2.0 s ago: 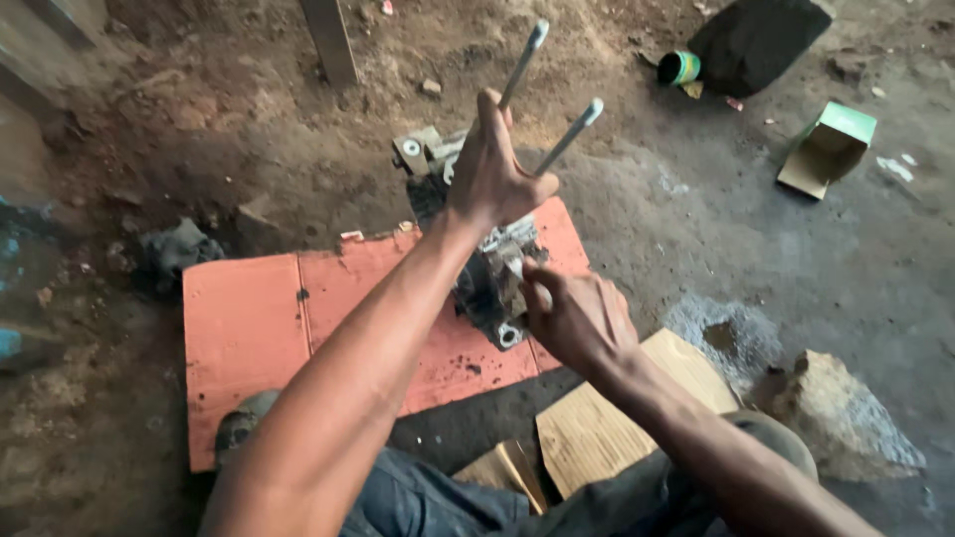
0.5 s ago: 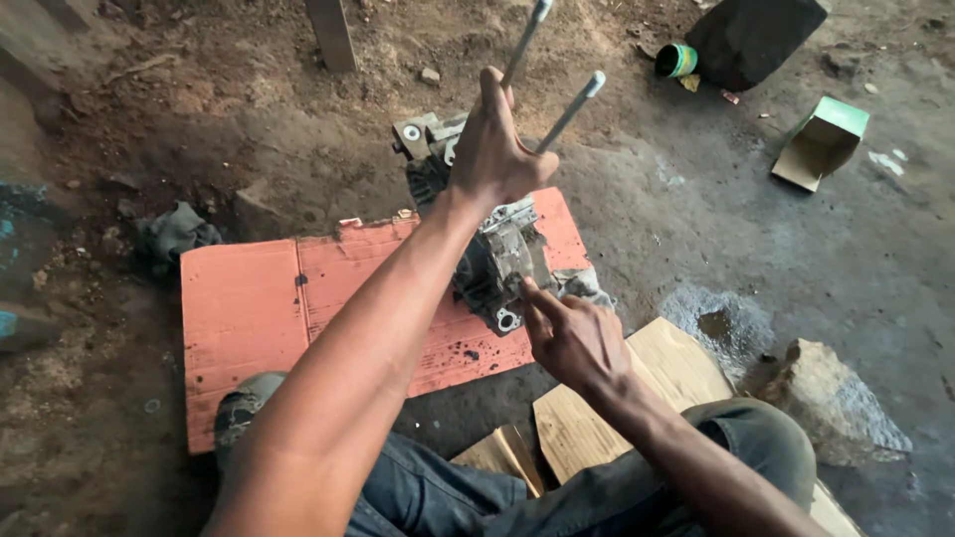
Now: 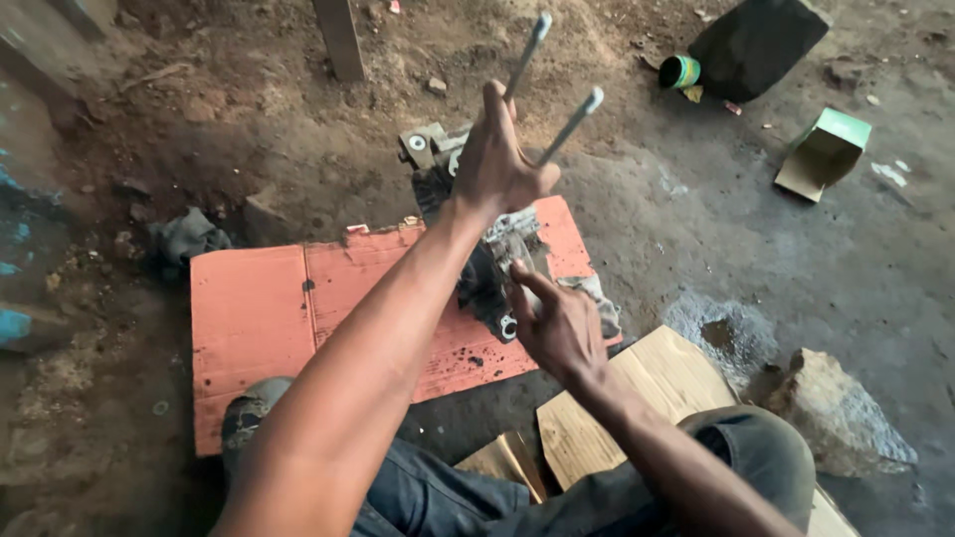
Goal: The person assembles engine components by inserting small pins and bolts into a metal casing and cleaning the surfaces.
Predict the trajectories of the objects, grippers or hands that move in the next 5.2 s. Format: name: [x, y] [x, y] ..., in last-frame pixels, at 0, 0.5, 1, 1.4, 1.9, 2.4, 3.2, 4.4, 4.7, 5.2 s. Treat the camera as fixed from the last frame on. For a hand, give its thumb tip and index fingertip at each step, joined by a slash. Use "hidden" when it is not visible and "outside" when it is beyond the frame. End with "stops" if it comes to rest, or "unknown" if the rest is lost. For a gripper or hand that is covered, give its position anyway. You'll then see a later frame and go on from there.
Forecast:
metal engine casing with long studs: [480, 233] [467, 234] [463, 236] [465, 238] [466, 235] [466, 231] [457, 231] [457, 234] stops
flat metal scraper blade: [525, 289] [528, 273] [523, 272] [525, 278] [532, 257] [541, 240] [530, 229] hidden hidden hidden
left hand: [547, 163]/[487, 77] [532, 149]/[493, 99] [525, 151]/[475, 108] [534, 157]/[479, 103] [527, 164]/[477, 110] [529, 162]/[480, 108] [531, 158]/[480, 110] [551, 166]/[483, 96] [559, 171]/[482, 92] [563, 178]/[485, 92]
right hand: [511, 286]/[513, 266] [529, 275]/[524, 273] [519, 269]/[512, 262] [526, 288]/[527, 293] [542, 256]/[542, 267] [543, 245]/[546, 246] [529, 239]/[532, 234] [540, 246]/[533, 251] [534, 246]/[536, 248] [498, 255]/[491, 252]

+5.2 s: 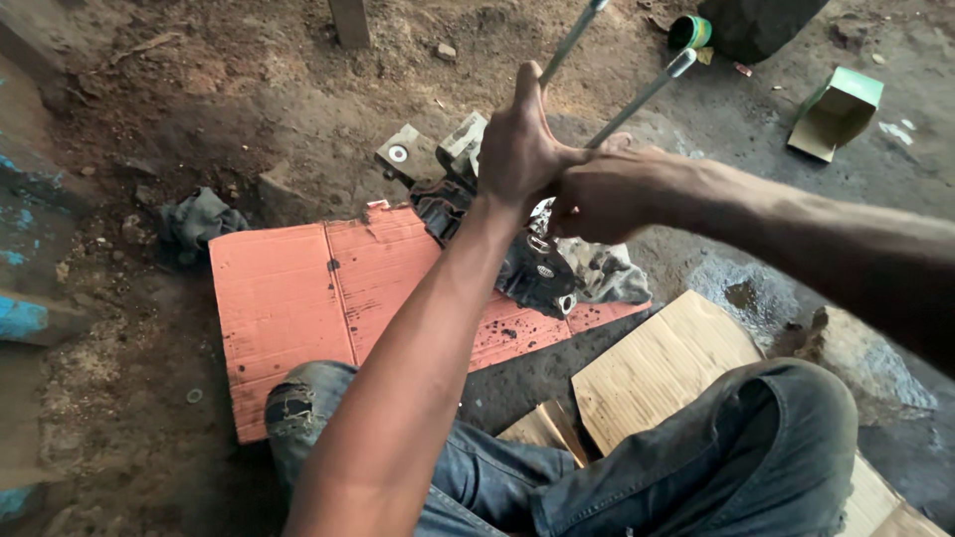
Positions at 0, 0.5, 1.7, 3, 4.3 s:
flat metal scraper blade: hidden hidden [578, 254] hidden [585, 195]
left hand: [612, 153]/[530, 64] [615, 146]/[534, 65] [600, 132]/[533, 93] [594, 131]/[531, 96] [595, 120]/[535, 80]
right hand: [549, 236]/[538, 233] [566, 229]/[568, 228] [585, 264]/[575, 247] [552, 217]/[546, 216] [589, 204]/[586, 202]

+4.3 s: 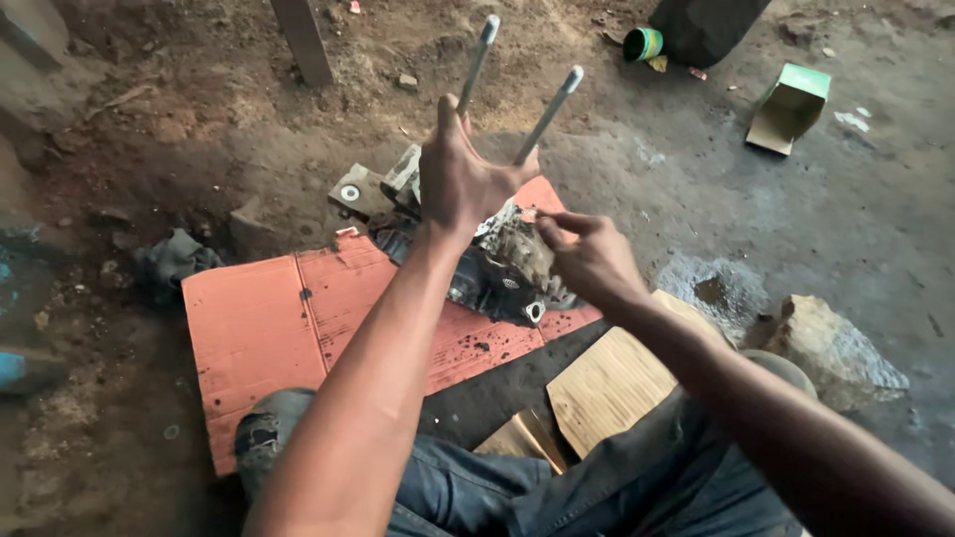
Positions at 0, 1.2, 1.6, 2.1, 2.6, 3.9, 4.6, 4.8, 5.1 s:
metal engine casing with long studs: [463, 243] [481, 232] [478, 234] [477, 240] [467, 240] [468, 232] [475, 252] [476, 255] [471, 258]
flat metal scraper blade: [540, 216] [576, 208] [567, 216] [543, 222] [530, 226] [595, 170] [558, 225] [555, 234] [552, 250]
left hand: [535, 145]/[474, 114] [545, 143]/[475, 101] [539, 144]/[474, 113] [551, 152]/[474, 104] [547, 156]/[471, 119] [519, 176]/[451, 147] [503, 179]/[465, 129] stops
right hand: [543, 225]/[543, 223] [662, 137]/[627, 177] [674, 145]/[632, 188] [629, 129]/[586, 164] [605, 122]/[566, 154] [672, 110]/[614, 147] [638, 153]/[604, 195] [616, 167]/[587, 194] [587, 240]/[581, 235]

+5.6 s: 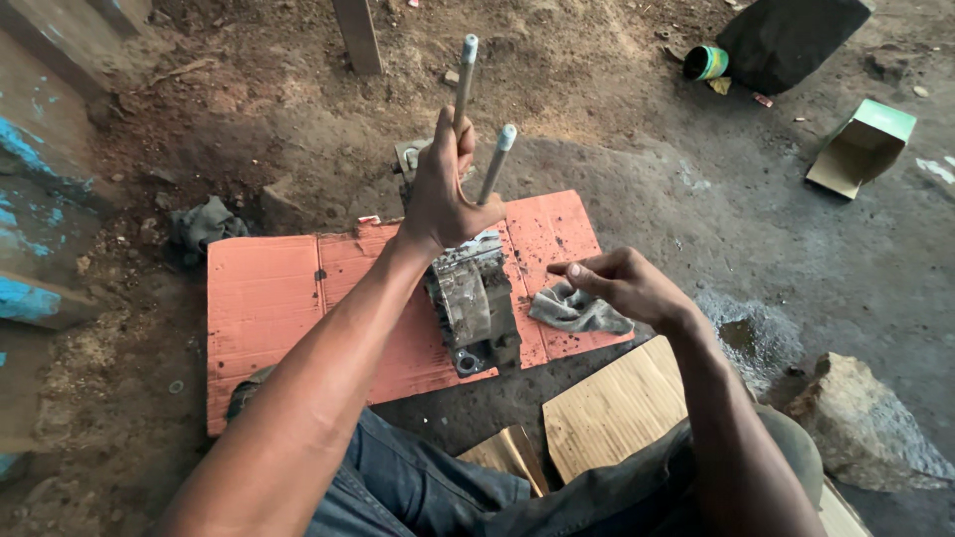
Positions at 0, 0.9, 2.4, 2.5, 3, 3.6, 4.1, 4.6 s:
flat metal scraper blade: [546, 270] [535, 269] [520, 262] [518, 264] [516, 267] [521, 266] [521, 272] [501, 280]
left hand: [504, 193]/[469, 138] [494, 186]/[459, 124] [490, 183]/[458, 144] [493, 183]/[461, 144] [494, 180]/[462, 143] [491, 181]/[463, 140] [486, 186]/[457, 123] [482, 185]/[459, 138]
right hand: [563, 272]/[559, 288] [552, 274]/[554, 276] [538, 273]/[520, 265] [536, 273]/[517, 269] [532, 275]/[513, 269] [537, 275]/[521, 271] [528, 278]/[522, 272] [503, 293]/[500, 285]

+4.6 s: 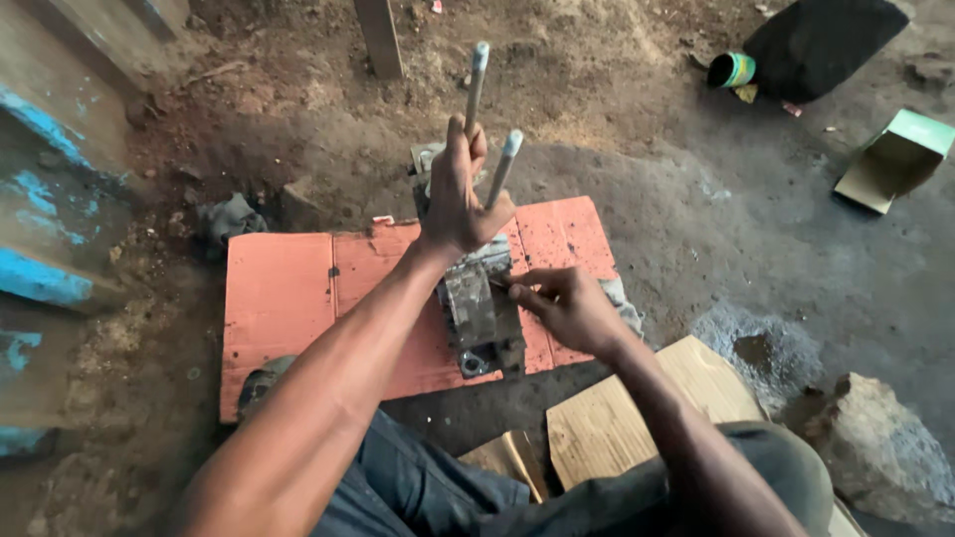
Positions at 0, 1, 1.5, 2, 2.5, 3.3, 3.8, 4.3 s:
flat metal scraper blade: [512, 283] [508, 287] [510, 288] [513, 286] [514, 286] [504, 278] [517, 306] [502, 301]
left hand: [497, 188]/[476, 141] [515, 176]/[485, 138] [511, 181]/[482, 140] [503, 183]/[471, 118] [502, 182]/[472, 142] [503, 177]/[465, 116] [507, 183]/[472, 143] [504, 180]/[475, 141]
right hand: [513, 296]/[511, 288] [507, 300]/[511, 283] [521, 308]/[513, 294] [513, 298]/[508, 286] [513, 302]/[510, 283] [496, 301]/[492, 279] [525, 328]/[512, 297] [504, 348]/[503, 294]

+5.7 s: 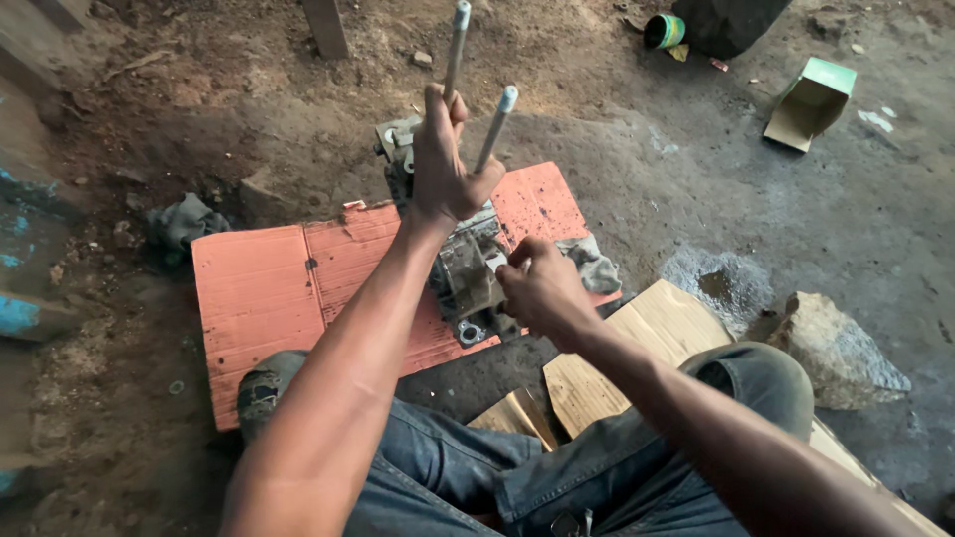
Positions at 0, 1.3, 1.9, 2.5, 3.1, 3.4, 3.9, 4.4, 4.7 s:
flat metal scraper blade: [500, 265] [501, 263] [525, 245] [513, 251] [510, 254] [498, 254] [505, 258] stops
left hand: [483, 153]/[454, 118] [484, 151]/[453, 111] [485, 155]/[453, 123] [489, 155]/[456, 117] [493, 159]/[457, 123] [502, 162]/[456, 122] [507, 163]/[466, 117] [499, 163]/[461, 125] [500, 155]/[460, 118]
right hand: [506, 272]/[514, 277] [506, 269]/[513, 277] [529, 255]/[537, 249] [531, 255]/[531, 246] [521, 264]/[507, 257] [511, 253]/[529, 250] [512, 264]/[511, 261] [500, 282]/[489, 265] [497, 281]/[486, 271]

